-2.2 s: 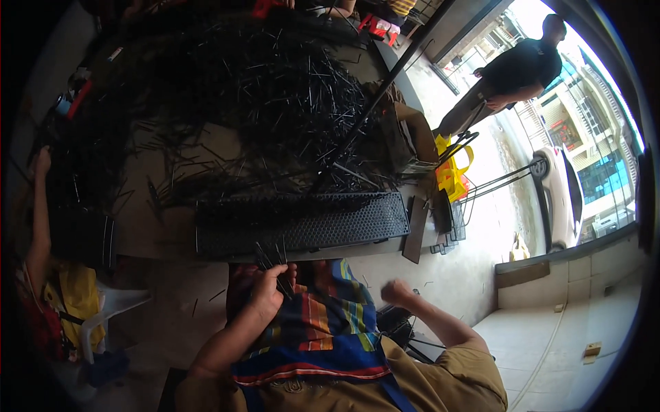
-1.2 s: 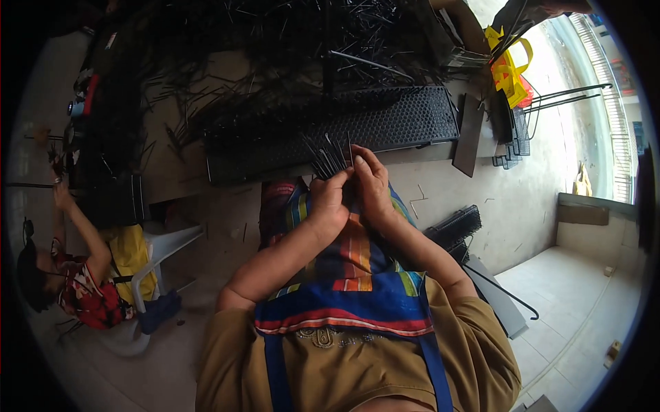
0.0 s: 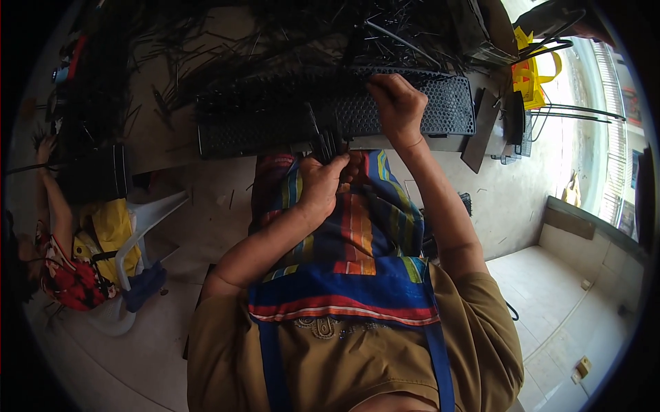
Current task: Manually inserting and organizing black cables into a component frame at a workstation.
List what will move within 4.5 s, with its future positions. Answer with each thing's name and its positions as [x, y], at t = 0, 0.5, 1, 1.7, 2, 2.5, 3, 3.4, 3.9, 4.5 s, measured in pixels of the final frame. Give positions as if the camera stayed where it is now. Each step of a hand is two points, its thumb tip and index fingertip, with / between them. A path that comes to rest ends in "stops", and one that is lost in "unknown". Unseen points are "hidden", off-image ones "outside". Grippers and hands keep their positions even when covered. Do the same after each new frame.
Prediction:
right hand: [373, 85]/[375, 78] [367, 94]/[367, 87] [365, 92]/[356, 79] [374, 129]/[376, 119] [395, 88]/[401, 82] [373, 87]/[374, 81] [370, 86]/[370, 83] [379, 98]/[377, 91] stops

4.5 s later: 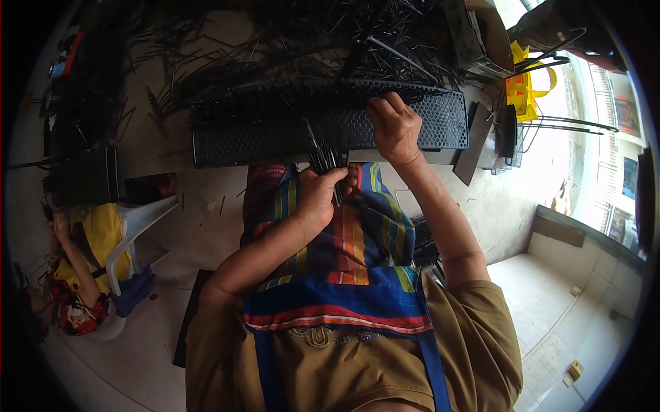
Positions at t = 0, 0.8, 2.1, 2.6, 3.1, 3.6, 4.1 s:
bunch of thin black cables: [327, 159] [334, 159] [341, 159] [340, 155] stops
left hand: [345, 170]/[348, 166] [354, 169]/[355, 166] [358, 169]/[359, 166] [360, 163]/[360, 155] [361, 166]/[362, 162] stops
right hand: [374, 109]/[373, 104] [365, 143]/[366, 133] [379, 105]/[378, 100] [397, 113]/[400, 108] [392, 102]/[395, 97] [382, 125]/[385, 117] [412, 113]/[417, 112]

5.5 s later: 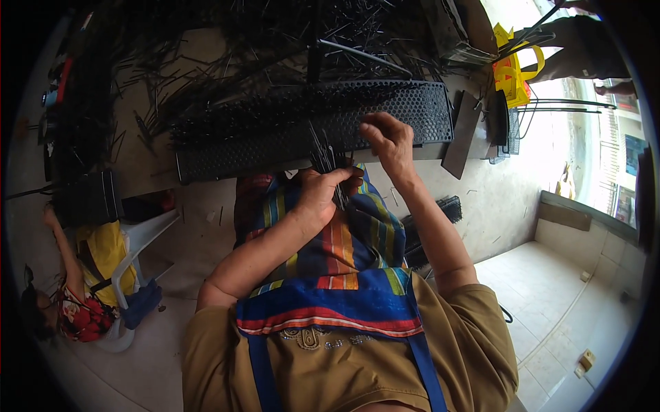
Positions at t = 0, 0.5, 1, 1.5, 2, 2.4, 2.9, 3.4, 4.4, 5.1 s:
bunch of thin black cables: [329, 161] [330, 157] [332, 161] [331, 161] [330, 158] [328, 159] [330, 156] [329, 161] [298, 170] [293, 172]
left hand: [351, 169]/[351, 162] [346, 168]/[350, 164] [351, 170]/[351, 165] [350, 170]/[350, 166] [349, 167]/[351, 164] [350, 167]/[352, 165] [349, 165]/[351, 161] [348, 171]/[351, 167] [317, 177]/[318, 171] [315, 175]/[315, 168]
right hand: [364, 128]/[364, 123] [386, 98]/[391, 95] [375, 115]/[375, 109] [366, 107]/[366, 100] [369, 106]/[370, 101] [369, 110]/[373, 106] [386, 113]/[392, 109] [376, 103]/[378, 98] [325, 105]/[328, 101] [319, 132]/[318, 125]

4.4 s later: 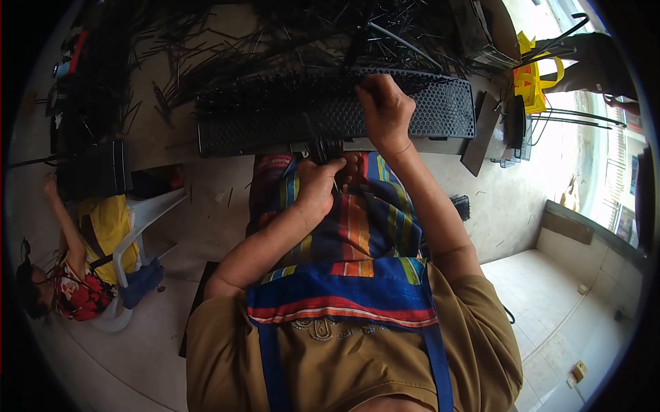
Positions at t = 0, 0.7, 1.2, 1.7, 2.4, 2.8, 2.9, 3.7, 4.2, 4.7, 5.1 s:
left hand: [344, 160]/[346, 153] [343, 157]/[344, 150] [340, 154]/[342, 146] [344, 153]/[344, 147] [344, 155]/[346, 146] [347, 156]/[349, 151] [347, 156]/[349, 152] [347, 155]/[349, 148] [350, 154]/[350, 147] [357, 153]/[354, 142] [352, 157]/[356, 151]
right hand: [363, 88]/[367, 84] [352, 114]/[352, 107] [372, 86]/[377, 82] [355, 98]/[357, 94] [366, 90]/[370, 85] [360, 95]/[363, 90] [357, 94]/[360, 89] [387, 89]/[391, 86] [374, 94]/[374, 89] [364, 123]/[365, 115] [390, 91]/[393, 87]

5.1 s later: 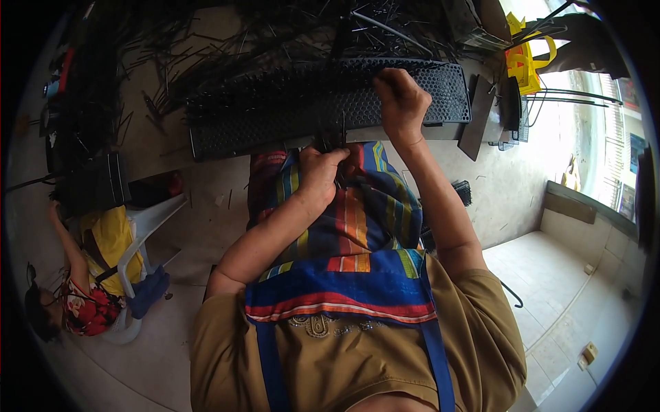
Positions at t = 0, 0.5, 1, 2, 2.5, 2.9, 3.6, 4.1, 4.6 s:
bunch of thin black cables: [330, 141] [329, 139] [331, 139] [336, 136] [342, 137] stops
left hand: [347, 149]/[350, 144] [348, 147]/[351, 144] [348, 147]/[352, 143] [357, 141]/[358, 133] [362, 139]/[361, 134] [357, 143]/[357, 137] [356, 145]/[357, 139] [361, 145]/[361, 138] [362, 144]/[362, 136]
right hand: [379, 80]/[382, 76] [370, 81]/[370, 73] [369, 88]/[366, 82] [363, 117]/[363, 107] [383, 102]/[385, 95] [395, 91]/[400, 86] [379, 86]/[378, 81] [371, 96]/[377, 81] [373, 104]/[376, 99]

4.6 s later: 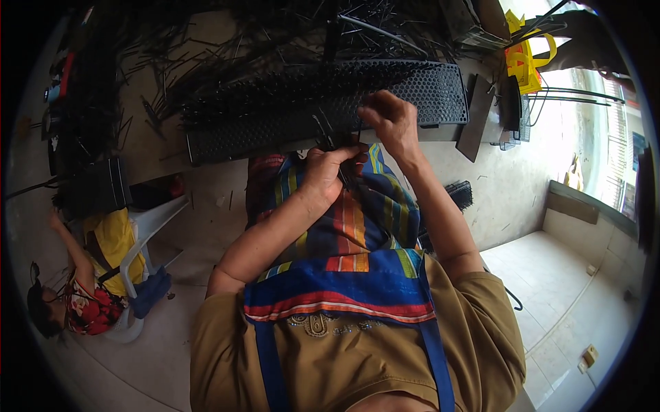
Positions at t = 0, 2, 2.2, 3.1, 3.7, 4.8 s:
bunch of thin black cables: [336, 141] [336, 140] [337, 140] [341, 146] [340, 148] [341, 159]
left hand: [356, 147]/[356, 139] [356, 144]/[356, 139] [356, 142]/[356, 138] [355, 153]/[360, 149] [353, 157]/[361, 153] [353, 159]/[359, 155]
right hand: [366, 107]/[369, 102] [374, 107]/[375, 99] [366, 121]/[369, 113] [388, 84]/[387, 76] [387, 83]/[386, 77] [371, 121]/[374, 114]

